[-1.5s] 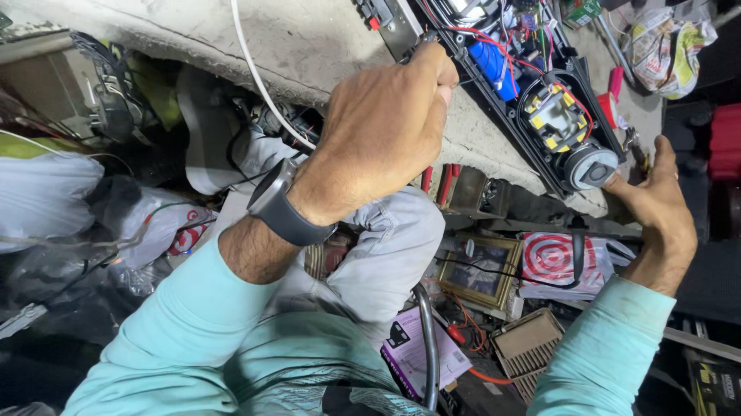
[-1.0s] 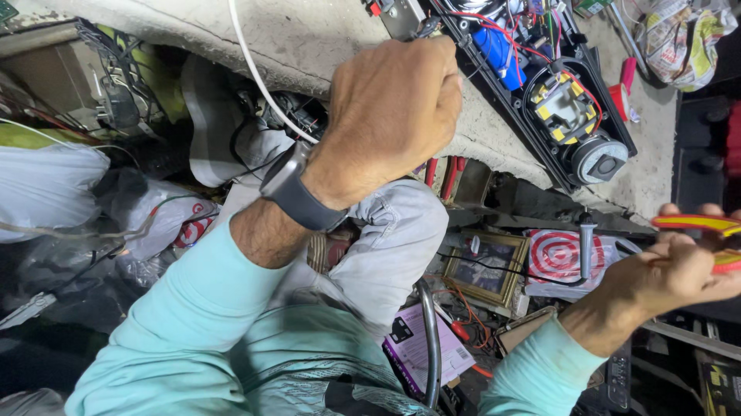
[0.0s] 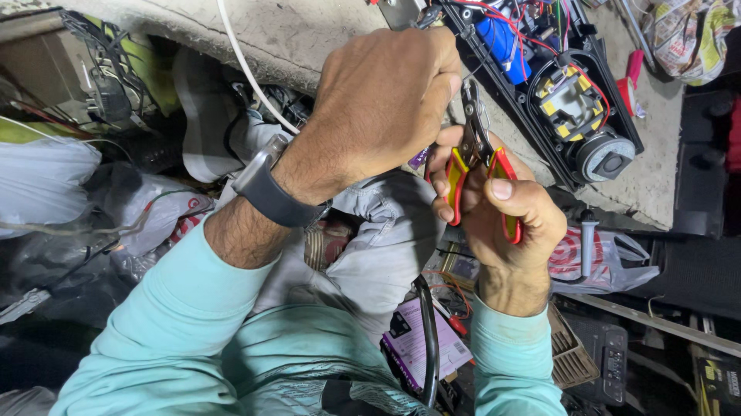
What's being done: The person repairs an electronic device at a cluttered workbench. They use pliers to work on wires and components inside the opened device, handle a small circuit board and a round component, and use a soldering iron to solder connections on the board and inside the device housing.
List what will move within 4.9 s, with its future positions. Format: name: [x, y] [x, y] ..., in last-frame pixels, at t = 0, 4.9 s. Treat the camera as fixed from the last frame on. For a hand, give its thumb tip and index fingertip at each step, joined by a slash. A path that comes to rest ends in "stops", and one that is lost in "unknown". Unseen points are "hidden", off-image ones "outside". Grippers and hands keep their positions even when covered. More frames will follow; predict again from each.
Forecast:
red and yellow pliers: [479, 159] [418, 265]
right hand: [505, 186]/[444, 139] [412, 253]/[423, 245]

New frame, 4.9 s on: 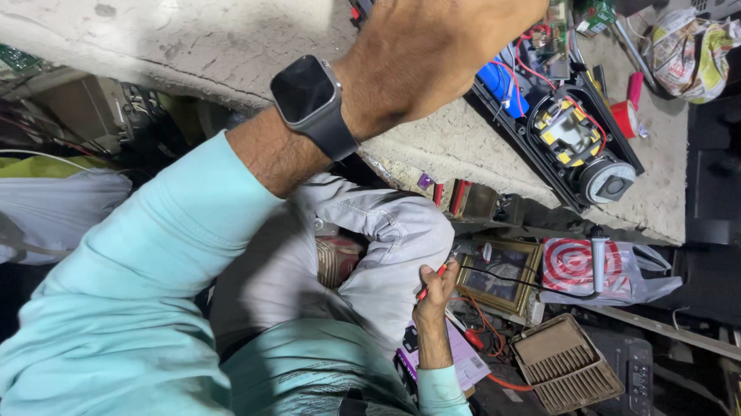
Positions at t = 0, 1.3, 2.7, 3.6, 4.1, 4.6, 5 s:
red and yellow pliers: [433, 281] [549, 201] [520, 153] [524, 143] [521, 149] [518, 141] [526, 134]
thin red wire: [507, 74] [507, 74] [528, 66] [522, 60] [511, 65] [507, 69] [527, 61]
right hand: [427, 269]/[437, 261] [558, 259]/[552, 164] [462, 179]/[522, 126] [475, 168]/[536, 106] [479, 173]/[534, 114] [476, 169]/[535, 107] [505, 165]/[556, 114]

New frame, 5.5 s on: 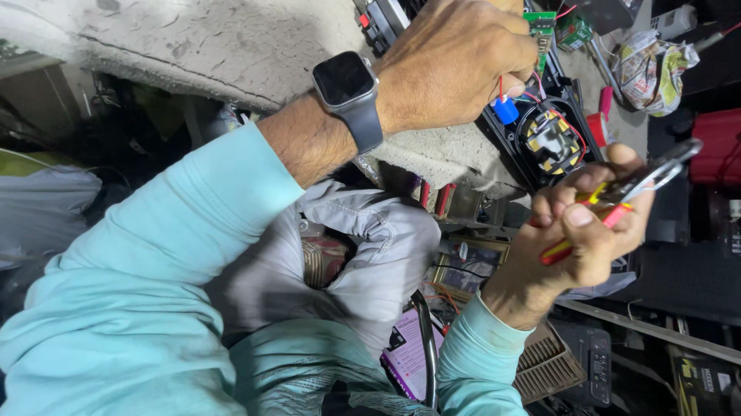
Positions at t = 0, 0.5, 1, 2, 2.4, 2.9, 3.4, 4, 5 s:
red and yellow pliers: [619, 194] [536, 167] [543, 161] [530, 132] [529, 128] [529, 123] [680, 202] [646, 186] [646, 186]
round yellow flux tin: hidden hidden hidden hidden hidden hidden hidden [597, 84] [652, 92]
thin red wire: [501, 88] [508, 88] [540, 71] hidden hidden hidden [523, 93] [532, 87] [539, 74]
left hand: [505, 79]/[503, 77] [504, 95]/[522, 72] [525, 78]/[529, 62] [522, 73]/[526, 64] [520, 74]/[518, 65] [519, 68]/[516, 63] [519, 68]/[514, 61] [508, 63]/[532, 56] [520, 78]/[501, 70]
right hand: [586, 209]/[616, 159] [490, 196]/[524, 138] [493, 197]/[531, 141] [487, 168]/[527, 107] [489, 167]/[522, 103] [485, 159]/[519, 97] [701, 165]/[714, 167] [651, 139]/[669, 137] [568, 133]/[714, 80]

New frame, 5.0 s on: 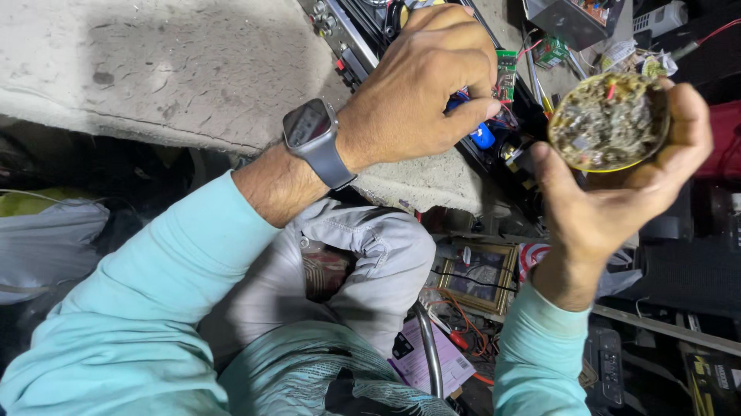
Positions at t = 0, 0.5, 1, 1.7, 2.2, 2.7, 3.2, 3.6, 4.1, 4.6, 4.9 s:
round yellow flux tin: [609, 122] [548, 112] [541, 110] [538, 113] [550, 111] [574, 112] [577, 115] [572, 118] [561, 122] [564, 125] [554, 127]
thin red wire: [502, 109] [498, 110] [494, 111] [490, 116] stops
left hand: [487, 111]/[468, 103] [488, 106]/[461, 103] [478, 111]/[461, 107] [483, 111]/[464, 104] [499, 111]/[472, 99] [458, 83]/[464, 94] [480, 132]/[481, 125] [487, 122]/[475, 111] [475, 118]/[473, 109] [491, 133]/[482, 124] [489, 116]/[478, 114]
right hand: [541, 155]/[672, 105] [491, 135]/[613, 90] [487, 133]/[605, 91] [486, 137]/[601, 98] [493, 137]/[623, 101] [506, 135]/[638, 111] [508, 138]/[642, 118] [505, 139]/[637, 117] [497, 139]/[627, 118] [499, 139]/[631, 117] [495, 142]/[621, 117]

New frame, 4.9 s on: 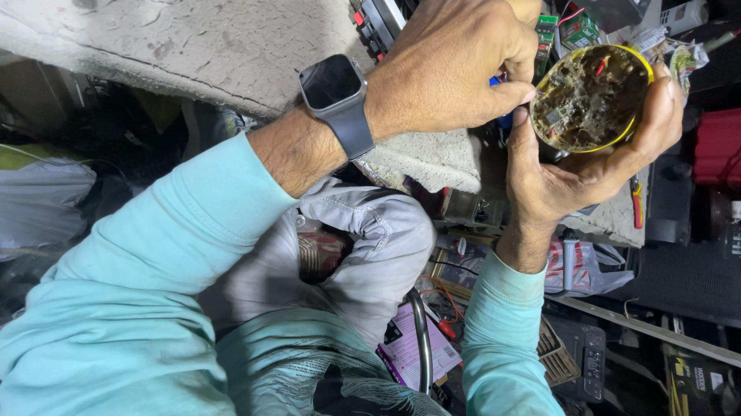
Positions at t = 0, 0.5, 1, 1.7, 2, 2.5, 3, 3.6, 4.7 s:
round yellow flux tin: [591, 98] [574, 98] [568, 97] [565, 97] [561, 97] [578, 99] [720, 229] [628, 171] [621, 179]
small green solder wire box: [581, 32] [581, 32] [581, 32] [581, 32] [581, 32] [581, 32] [581, 32] [581, 32] [701, 85]
left hand: [515, 87]/[503, 85] [507, 90]/[497, 83] [508, 84]/[495, 84] [500, 90]/[486, 85] [498, 90]/[483, 83] [501, 91]/[495, 85] unknown
right hand: [517, 118]/[663, 92] [511, 119]/[639, 93] [506, 119]/[643, 86] [500, 120]/[633, 89] [494, 119]/[626, 89] [512, 113]/[661, 92] [696, 214]/outside [633, 164]/[682, 173] outside/[689, 78]

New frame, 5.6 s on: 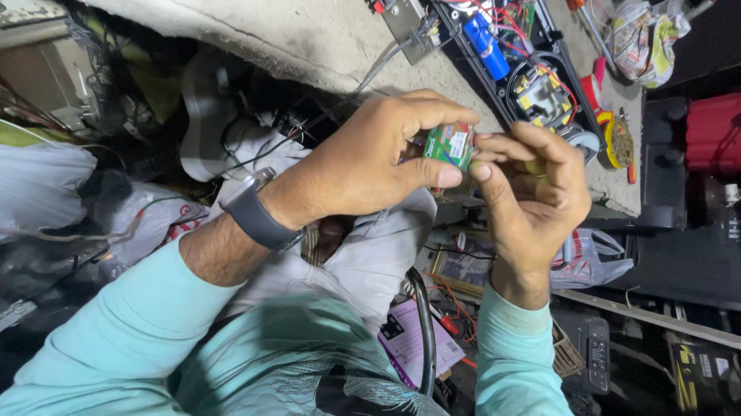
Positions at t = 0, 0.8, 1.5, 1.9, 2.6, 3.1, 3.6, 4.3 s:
small green solder wire box: [449, 147] [447, 146] [463, 142] [438, 106] [447, 107] [447, 116] [444, 80] [446, 82]
soldering iron: [569, 234] [569, 234] [569, 234] [569, 234] [703, 212] [648, 110] [639, 108] [635, 108]
left hand: [453, 178]/[472, 120] [446, 179]/[488, 120] [500, 152]/[492, 130] [480, 95]/[470, 92] [479, 82]/[471, 79] [469, 80]/[463, 80] [465, 82]/[460, 79] [471, 82]/[456, 83]
right hand: [479, 165]/[524, 133] [471, 165]/[519, 173] [542, 155]/[591, 160] [596, 232]/[554, 215] [735, 248]/[685, 238] [711, 121]/[657, 133] [690, 126]/[648, 127] [687, 124]/[647, 133]

